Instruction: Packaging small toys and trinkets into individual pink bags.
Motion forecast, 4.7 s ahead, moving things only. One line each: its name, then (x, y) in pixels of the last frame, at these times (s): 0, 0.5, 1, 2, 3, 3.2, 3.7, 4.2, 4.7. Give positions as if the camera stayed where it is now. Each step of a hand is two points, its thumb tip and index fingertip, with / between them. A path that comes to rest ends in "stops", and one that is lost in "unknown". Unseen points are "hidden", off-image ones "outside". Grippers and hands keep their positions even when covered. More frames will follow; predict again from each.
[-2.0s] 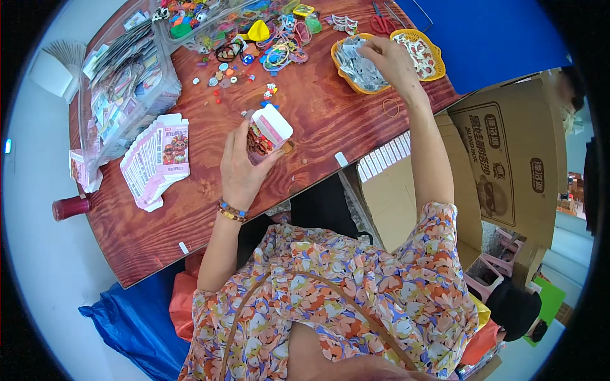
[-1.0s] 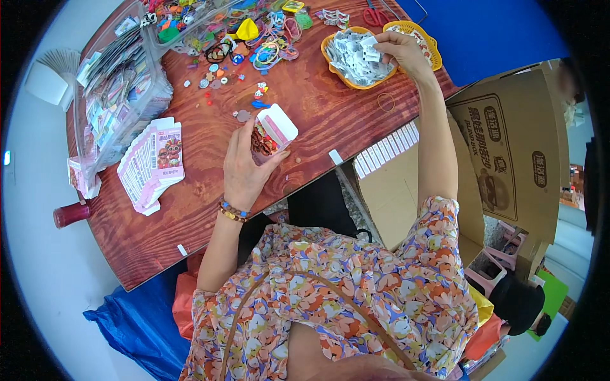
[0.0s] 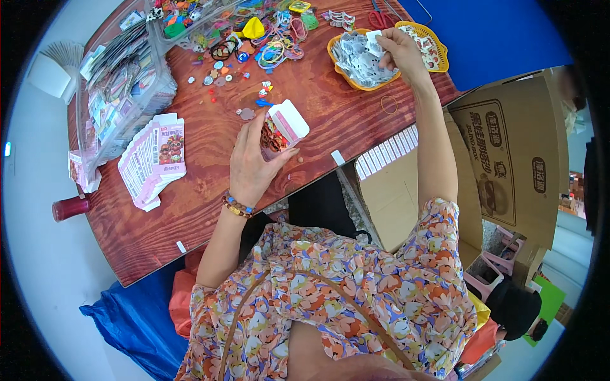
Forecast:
pink cartoon-printed box: (283, 128) (286, 127) (288, 127) (293, 113) (257, 134) (267, 129) (273, 121) (248, 120) (242, 123)
small white sachet: (375, 42) (363, 46) (368, 45) (297, 97) hidden hidden hidden hidden hidden
left hand: (292, 151)/(264, 112) (296, 150)/(267, 110) (297, 151)/(269, 110) (301, 134)/(272, 92) (272, 150)/(242, 119) (279, 148)/(247, 113) (284, 143)/(251, 108) (271, 141)/(225, 114) (260, 138)/(219, 118)
right hand: (378, 37)/(375, 39) (368, 42)/(367, 42) (377, 48)/(368, 40) (307, 99)/(297, 89) (414, 53)/(420, 50) (419, 50)/(423, 47) (349, 57)/(349, 49) (276, 121)/(269, 102) (256, 141)/(253, 121)

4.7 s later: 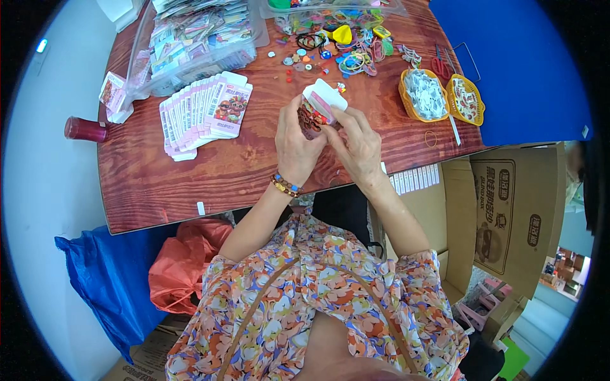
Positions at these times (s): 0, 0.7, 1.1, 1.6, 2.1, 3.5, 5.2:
pink cartoon-printed box: (319, 108) (327, 137) (328, 152) (326, 160) (328, 163) (361, 159) hidden
left hand: (327, 127)/(300, 95) (317, 145)/(314, 119) (319, 152)/(315, 125) (319, 159)/(318, 135) (321, 163)/(315, 133) (357, 158)/(359, 124) (282, 136)/(276, 109)
right hand: (326, 129)/(334, 109) (347, 131)/(341, 118) (345, 130)/(339, 126) (343, 140)/(331, 133) (338, 141)/(328, 135) (366, 187)/(363, 165) (446, 194)/(448, 189)

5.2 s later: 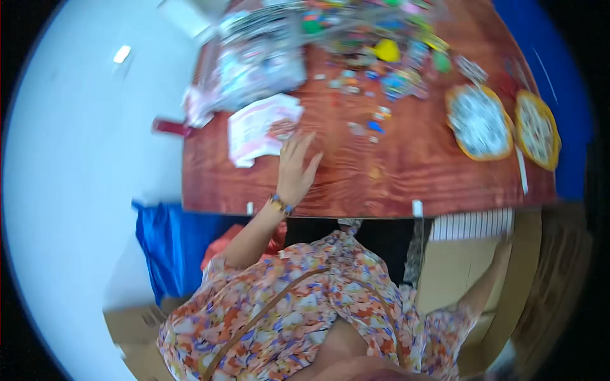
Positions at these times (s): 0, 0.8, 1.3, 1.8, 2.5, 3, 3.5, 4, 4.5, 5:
pink cartoon-printed box: (281, 125) (263, 126) (293, 159) (314, 145) (319, 168) (321, 175) (322, 187) (326, 194) (330, 196) (337, 194)
left hand: (315, 158)/(306, 132) (260, 134)/(242, 130) (277, 161)/(270, 150) (322, 169)/(296, 137) (310, 174)/(299, 141) (313, 179)/(307, 150) (315, 188)/(312, 157) (321, 192)/(311, 157) (325, 195)/(323, 157) (334, 191)/(334, 161)
right hand: (511, 231)/(515, 225) (479, 180)/(486, 162) (304, 142)/(301, 137) (334, 139)/(334, 132) (331, 155)/(330, 140) (333, 162)/(334, 159) (330, 145)/(333, 150) (336, 168)/(329, 160) (345, 182)/(339, 158) (351, 177)/(343, 160)

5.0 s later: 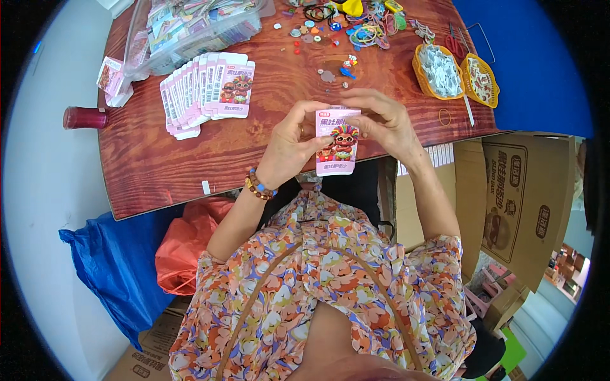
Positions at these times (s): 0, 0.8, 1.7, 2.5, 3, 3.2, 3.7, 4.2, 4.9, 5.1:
pink cartoon-printed box: (336, 141) (237, 109) (235, 105) (279, 89) (288, 99) (293, 98) (297, 97) (300, 103) (306, 96) (304, 97)
card in clear wrapper: hidden hidden outside (276, 83) (288, 95) (294, 94) hidden hidden hidden hidden
small blue toy: (347, 73) (347, 73) (347, 73) (347, 73) (352, 73) (328, 75) (311, 88) hidden hidden hidden
left hand: (330, 139)/(329, 108) (262, 122)/(215, 97) (254, 123)/(213, 100) (291, 110)/(250, 72) (295, 122)/(266, 82) (294, 123)/(268, 81) (303, 118)/(278, 80) (307, 123)/(283, 83) stops
right hand: (353, 121)/(346, 104) (232, 20)/(233, 18) outside (348, 41)/(346, 33) (352, 78)/(357, 70) (327, 82)/(330, 75) (308, 97)/(311, 88) (318, 97)/(305, 82) (356, 67)/(357, 66) (366, 68)/(367, 66)

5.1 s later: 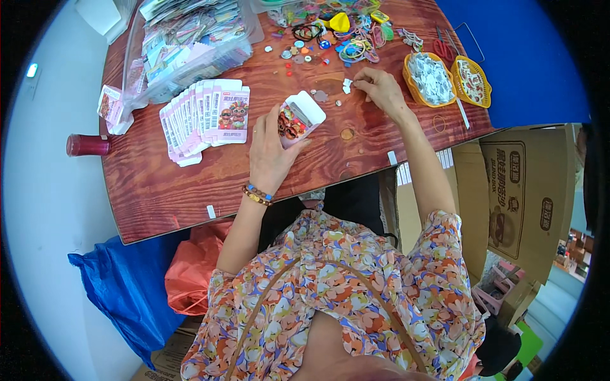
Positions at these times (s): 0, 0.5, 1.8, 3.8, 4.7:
pink cartoon-printed box: (299, 118) (297, 122) (322, 117) (377, 102) (362, 106)
left hand: (305, 142)/(277, 105) (303, 146)/(276, 110) (329, 141)/(309, 102) (377, 125)/(365, 84) (367, 131)/(349, 90)
right hand: (358, 83)/(359, 81) (344, 84)/(350, 79) (436, 80)/(436, 79) (460, 68)/(459, 64) (473, 66)/(471, 66)

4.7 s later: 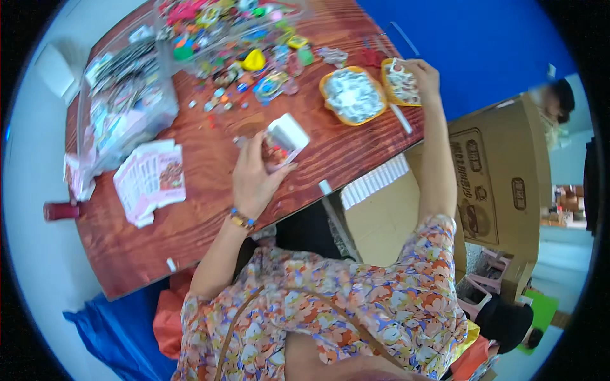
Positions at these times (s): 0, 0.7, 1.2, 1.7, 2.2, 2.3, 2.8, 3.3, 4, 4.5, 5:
pink cartoon-printed box: (283, 143) (253, 138) (235, 140) (251, 162) (251, 176) (254, 178) (255, 198) (255, 203) (256, 207) (279, 205) (418, 176)
left hand: (293, 167)/(266, 131) (271, 161)/(230, 130) (260, 159)/(218, 133) (245, 168)/(221, 145) (241, 183)/(230, 160) (243, 184)/(235, 163) (244, 193)/(242, 176) (246, 198)/(232, 178) (250, 197)/(237, 175) (266, 198)/(265, 179) (288, 191)/(285, 163)
right hand: (405, 66)/(403, 66) (277, 150)/(271, 137) (248, 158)/(244, 139) (268, 155)/(262, 142) (269, 164)/(261, 153) (269, 165)/(261, 156) (265, 173)/(259, 169) (265, 180)/(254, 174) (268, 194)/(256, 181) (295, 194)/(289, 179) (420, 182)/(423, 180)

